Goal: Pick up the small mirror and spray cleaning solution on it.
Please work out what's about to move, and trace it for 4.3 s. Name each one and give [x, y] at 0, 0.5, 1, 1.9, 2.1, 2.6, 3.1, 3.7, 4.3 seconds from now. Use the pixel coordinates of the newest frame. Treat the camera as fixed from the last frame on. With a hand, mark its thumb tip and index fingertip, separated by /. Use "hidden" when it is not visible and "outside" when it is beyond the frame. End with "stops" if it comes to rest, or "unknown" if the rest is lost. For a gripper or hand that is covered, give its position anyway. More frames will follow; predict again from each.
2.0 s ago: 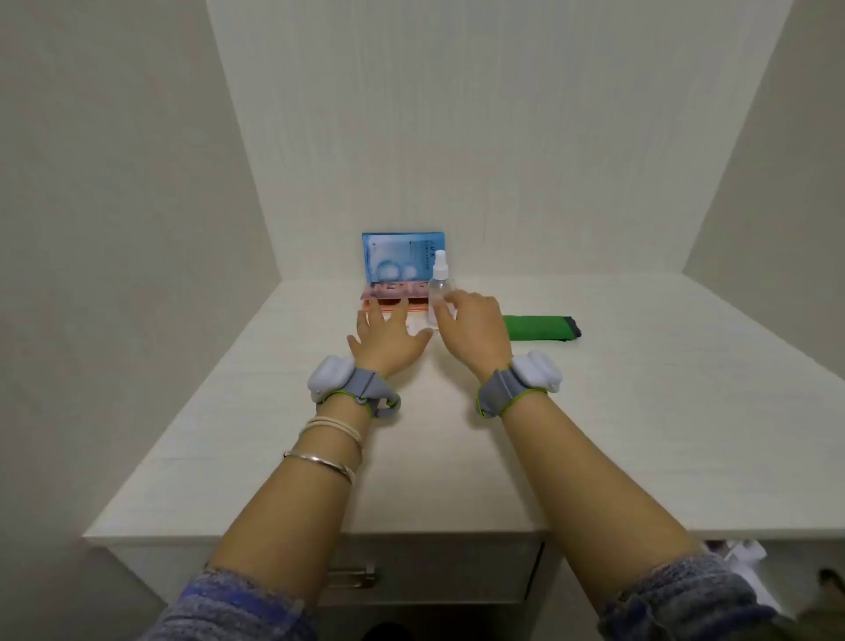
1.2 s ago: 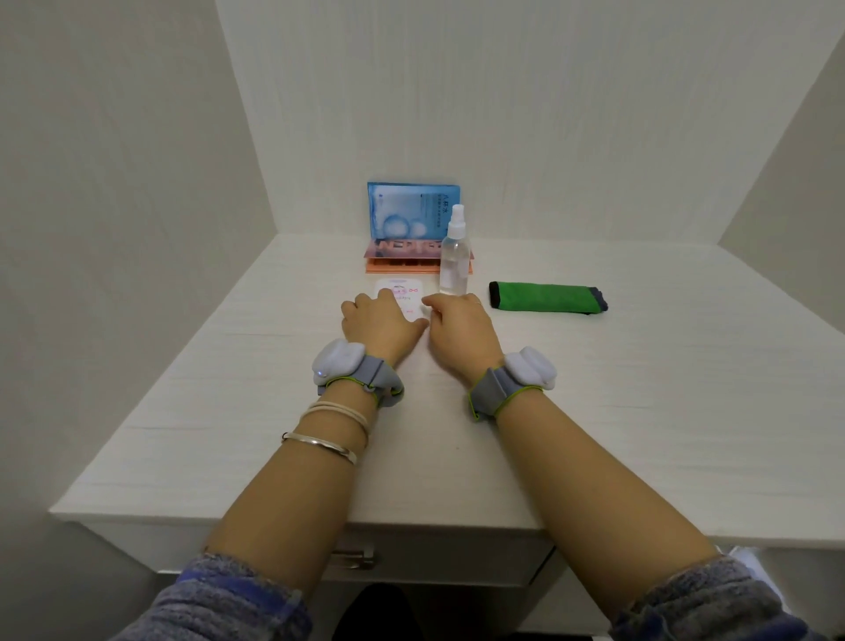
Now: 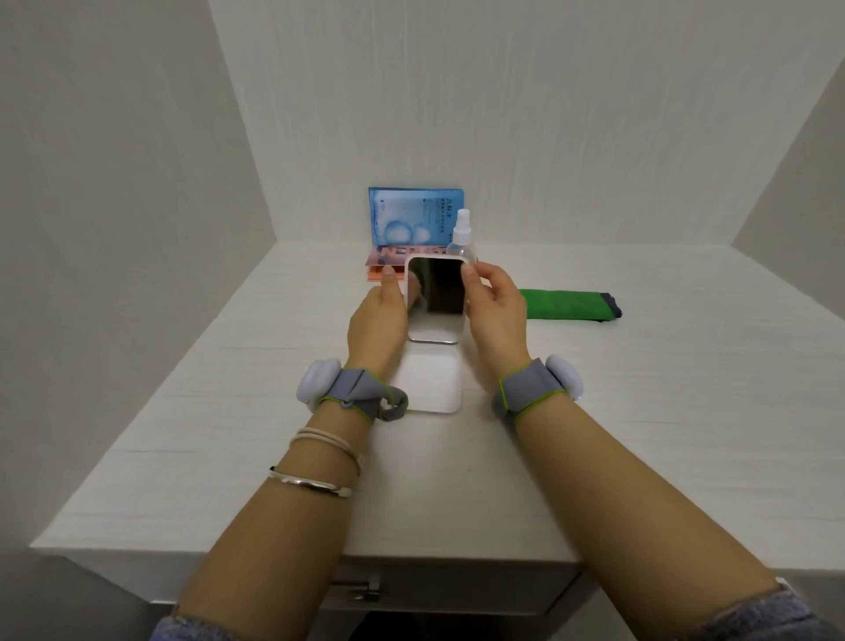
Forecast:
small white folding mirror: [434, 300] [438, 316] [416, 320] [426, 317] [429, 319] [422, 312] [419, 314] [414, 303] [405, 298]
clear spray bottle: [462, 243] [462, 243] [462, 243] [492, 280] [492, 287] [460, 312] [452, 320] [456, 331] [466, 303]
left hand: [385, 267]/[403, 287] [408, 271]/[430, 291] [393, 280]/[394, 316] [397, 281]/[400, 311] [389, 294]/[400, 309] [391, 292]/[399, 304] [394, 296]/[398, 307] [383, 296]/[391, 302] [375, 292]/[387, 295]
right hand: [466, 266]/[460, 274] [460, 276]/[452, 288] [459, 266]/[483, 260] [485, 258]/[507, 239] [470, 272]/[504, 229] [429, 307]/[436, 245] [429, 310]/[429, 265] [430, 312]/[432, 269] [437, 288]/[464, 239]

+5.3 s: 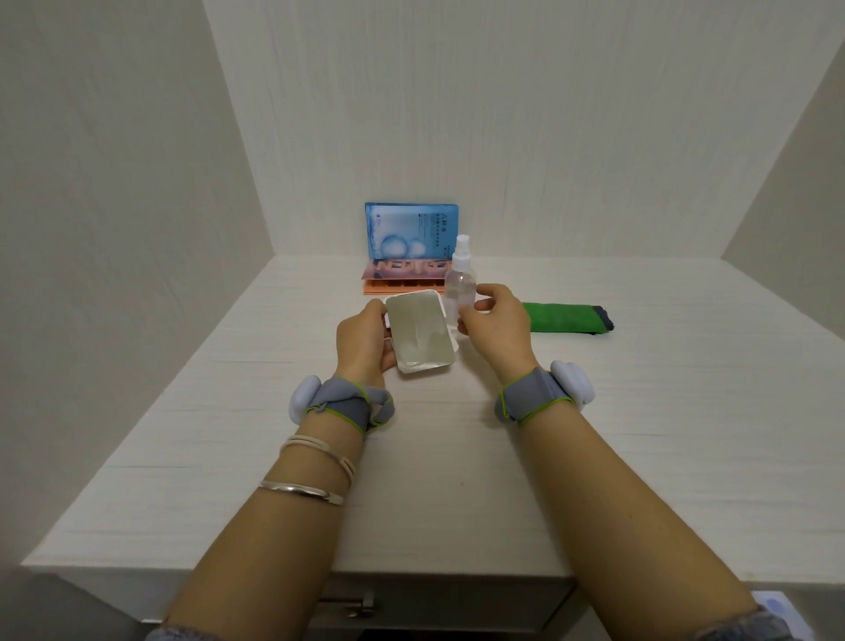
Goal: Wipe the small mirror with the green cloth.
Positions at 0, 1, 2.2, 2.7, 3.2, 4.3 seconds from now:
small white folding mirror: [420, 332] [444, 354] [434, 373] [432, 370] [432, 372] [428, 325]
green cloth with black trim: [560, 319] [468, 324] [470, 384] [476, 392] [473, 379] [450, 375]
left hand: [387, 315]/[386, 323] [414, 325]/[419, 331] [415, 330]/[419, 335] [412, 325]/[412, 329] [416, 325]/[425, 329] [399, 319]/[399, 327]
right hand: [462, 310]/[471, 293] [468, 304]/[461, 306] [434, 353]/[422, 348] [432, 358]/[417, 353] [437, 348]/[422, 337] [432, 377]/[408, 371]

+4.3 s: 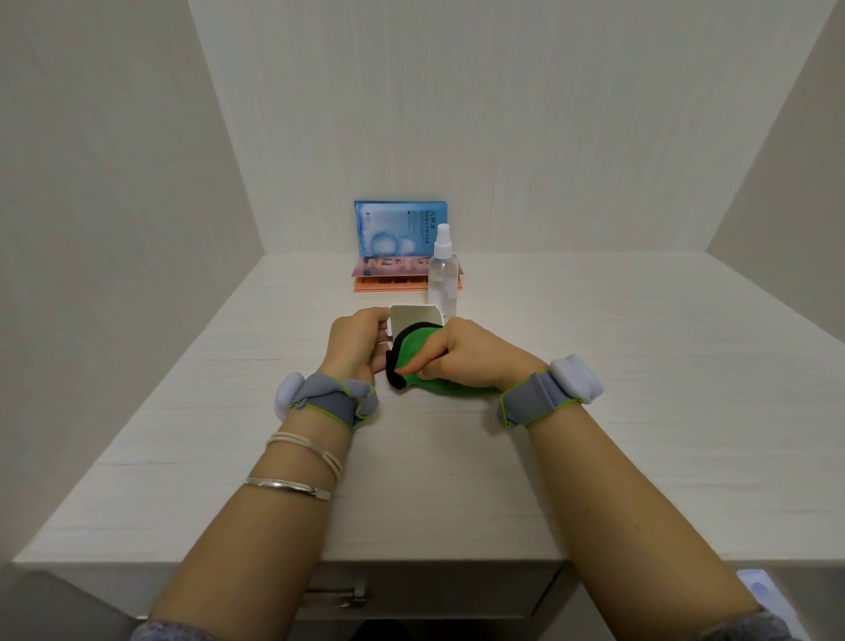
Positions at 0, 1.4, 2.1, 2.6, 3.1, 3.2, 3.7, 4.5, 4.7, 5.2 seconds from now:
small white folding mirror: [416, 320] [417, 369] [423, 353] [423, 360] [418, 308] [416, 313] [416, 315] [428, 357] [414, 320] [414, 326]
green cloth with black trim: [433, 366] [432, 361] [441, 345] [428, 339] [419, 369] [424, 376] [439, 374] [439, 344] [429, 363] [518, 330]
left hand: [387, 315]/[387, 323] [403, 317]/[416, 320] [406, 306]/[426, 324] [400, 306]/[422, 314] [396, 300]/[400, 317] [393, 303]/[388, 320] [389, 301]/[400, 312] [406, 305]/[412, 318] [390, 306]/[390, 318] [380, 295]/[392, 301]
right hand: [419, 371]/[396, 365] [406, 332]/[405, 314] [433, 301]/[428, 295] [418, 312]/[415, 301] [401, 342]/[397, 338] [402, 354]/[398, 354] [425, 356]/[426, 362] [421, 320]/[410, 312] [417, 350]/[404, 346] [492, 329]/[494, 333]

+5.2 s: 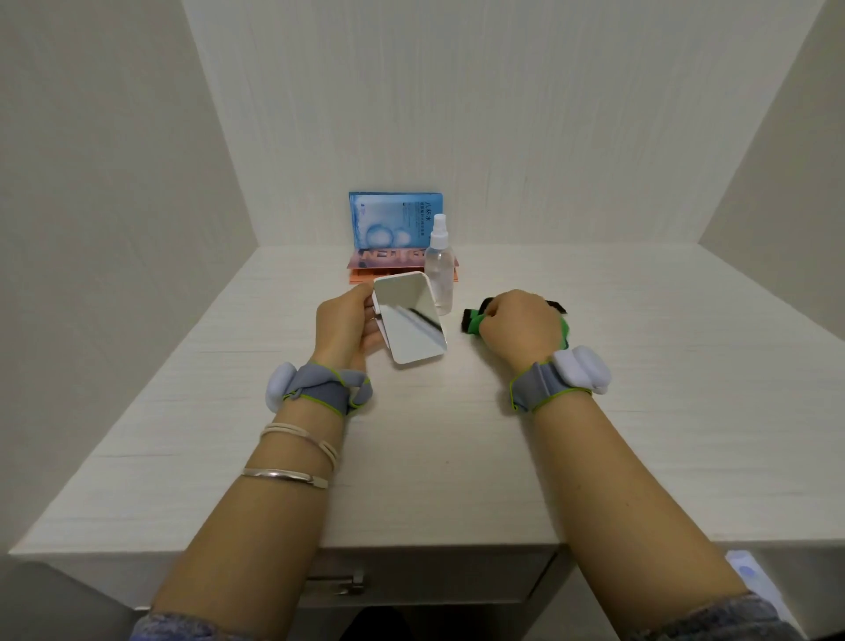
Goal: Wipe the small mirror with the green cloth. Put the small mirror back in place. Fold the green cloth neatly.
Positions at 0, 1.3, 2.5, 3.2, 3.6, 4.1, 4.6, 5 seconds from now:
small white folding mirror: [411, 317] [427, 312] [396, 299] [393, 309] [399, 315] stops
green cloth with black trim: [515, 321] [527, 323] [527, 323] [527, 323] [527, 323] [516, 320] [472, 335] [470, 336]
left hand: [377, 287]/[389, 293] [398, 274]/[411, 275] [405, 303]/[417, 297] [402, 321]/[385, 325] [384, 333]/[375, 341] [389, 315]/[382, 291] [451, 340]/[434, 303] [454, 317]/[440, 309]
right hand: [488, 320]/[490, 325] [465, 254]/[472, 262] [404, 303]/[427, 293] [456, 326]/[453, 343] [441, 339]/[438, 353] [502, 312]/[508, 303] [497, 317]/[495, 302] [491, 299]/[475, 290]

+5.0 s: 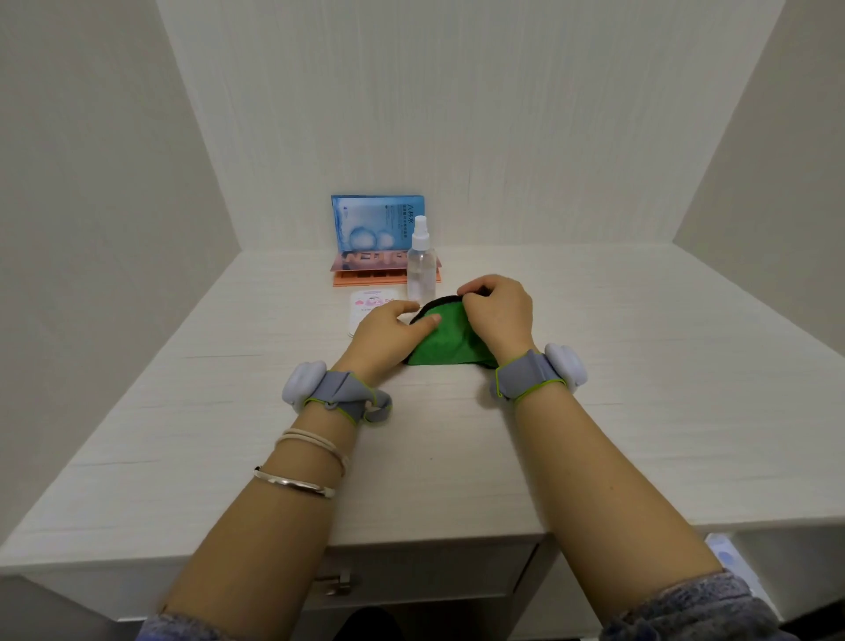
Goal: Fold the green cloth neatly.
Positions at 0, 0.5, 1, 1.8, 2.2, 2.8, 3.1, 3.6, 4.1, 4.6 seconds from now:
green cloth with black trim: [452, 334] [444, 320] [457, 312] [429, 303] [457, 305] [450, 342] [450, 349] [450, 364] [452, 337] [457, 342]
left hand: [436, 317]/[424, 309] [426, 306]/[425, 299] [437, 283]/[437, 286] [421, 254]/[421, 256] [414, 271]/[421, 269] [406, 306]/[413, 285] [400, 319]/[415, 306] [418, 346]/[412, 331] [419, 342]/[414, 322] [418, 354]/[423, 352]
right hand: [472, 299]/[457, 290] [456, 281]/[447, 264] [465, 262]/[461, 248] [461, 276]/[468, 284] [485, 252]/[480, 245] [492, 303]/[478, 285] [494, 305]/[474, 298] [473, 339]/[470, 337] [494, 326]/[479, 309] [502, 327]/[478, 330]

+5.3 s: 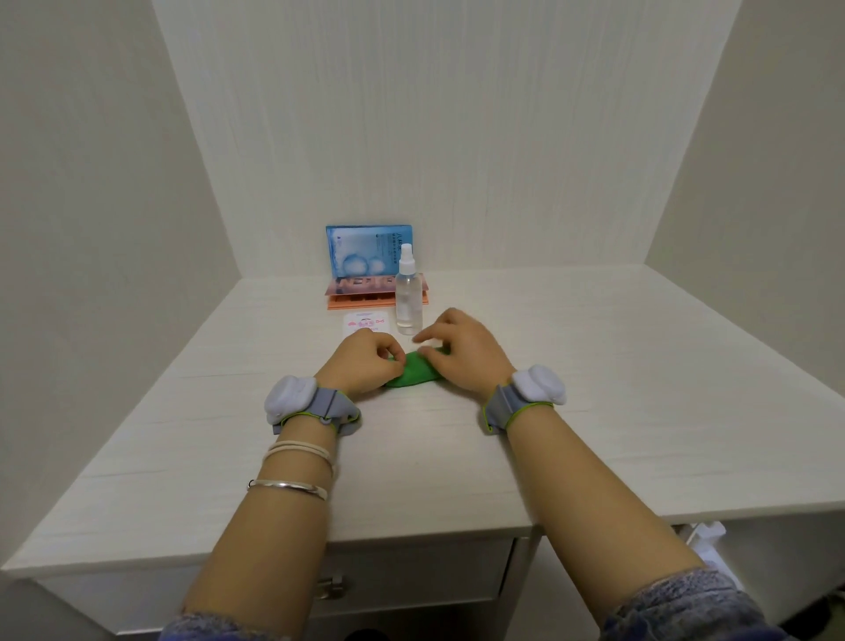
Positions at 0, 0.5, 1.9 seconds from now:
green cloth with black trim: [420, 367] [480, 344] [486, 319]
left hand: [393, 367]/[403, 365] [388, 338]/[386, 333] [385, 343]/[361, 337]
right hand: [423, 353]/[417, 345] [461, 329]/[457, 313] [440, 332]/[463, 315]

